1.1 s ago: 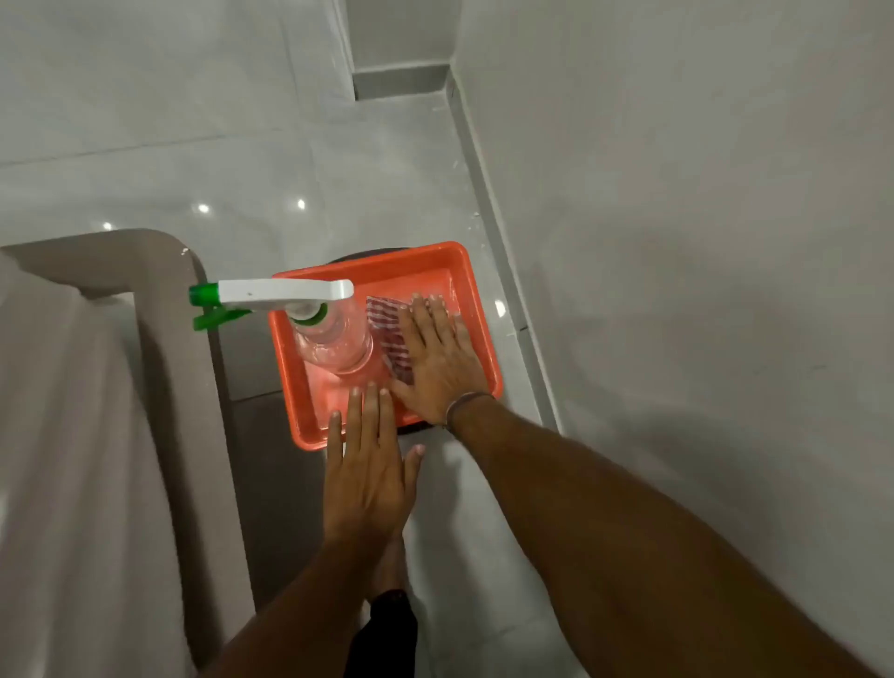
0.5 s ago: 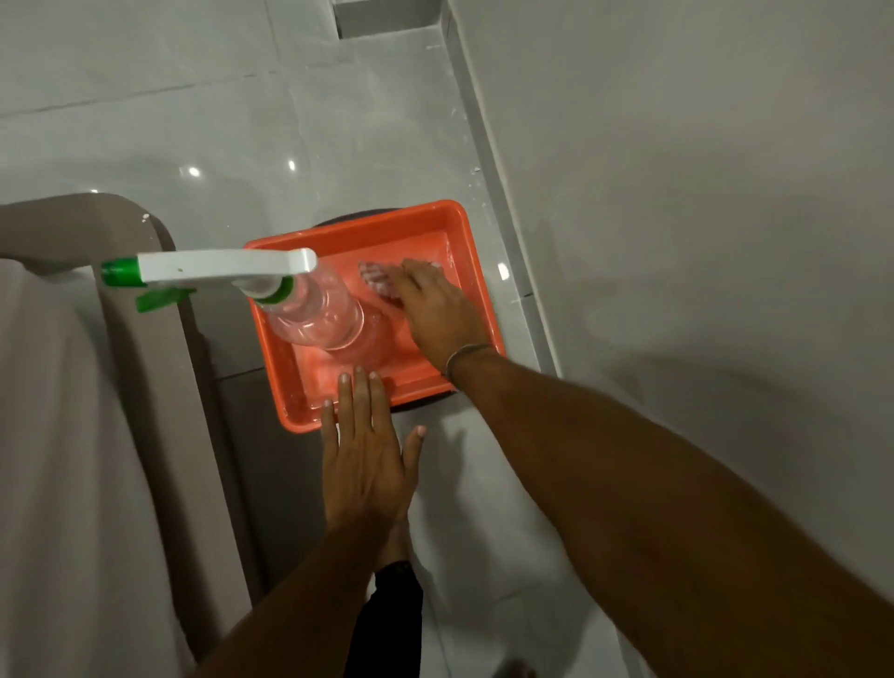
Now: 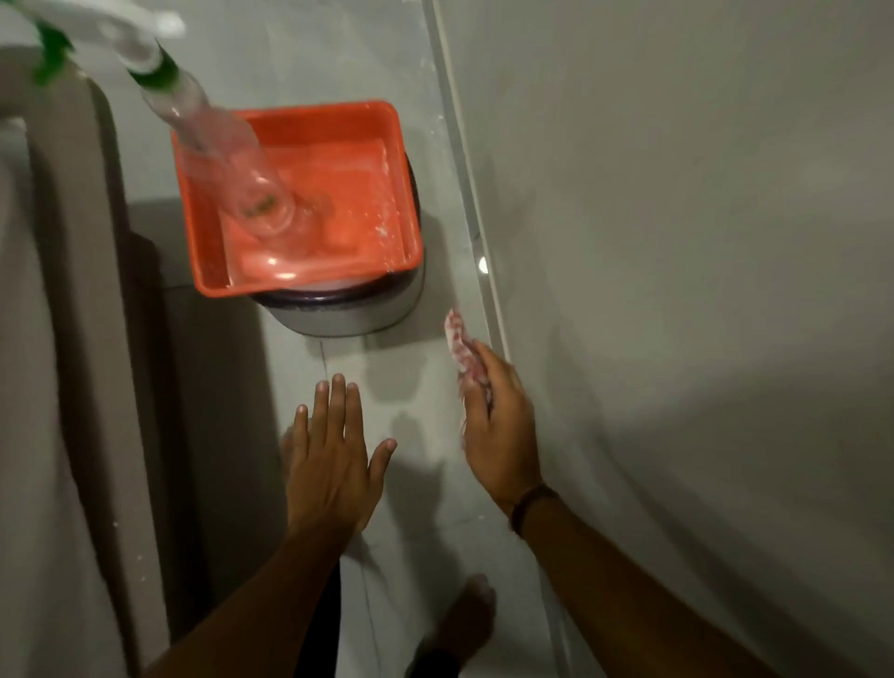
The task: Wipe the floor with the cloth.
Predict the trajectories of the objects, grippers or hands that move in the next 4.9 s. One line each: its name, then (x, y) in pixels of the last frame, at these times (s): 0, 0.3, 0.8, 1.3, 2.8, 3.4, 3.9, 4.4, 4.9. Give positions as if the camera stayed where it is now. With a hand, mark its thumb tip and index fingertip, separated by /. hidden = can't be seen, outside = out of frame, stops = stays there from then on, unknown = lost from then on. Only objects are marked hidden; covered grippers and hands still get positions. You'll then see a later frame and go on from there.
red and white checked cloth: (465, 356) (481, 440) (456, 384) (466, 335) (475, 353) (498, 456) (480, 396) (503, 506) (501, 440)
left hand: (389, 440)/(347, 393) (425, 478)/(392, 438) (409, 422)/(390, 389) (405, 423)/(388, 390) (406, 423)/(388, 390) (406, 423)/(389, 389) (405, 424)/(389, 390) (412, 431)/(392, 396) (400, 425)/(354, 363)
right hand: (470, 387)/(472, 354) (482, 443)/(475, 426) (449, 401)/(464, 374) (461, 358)/(471, 334) (463, 379)/(481, 357) (484, 466)/(500, 444) (473, 415)/(487, 393) (512, 525)/(503, 501) (517, 454)/(491, 442)

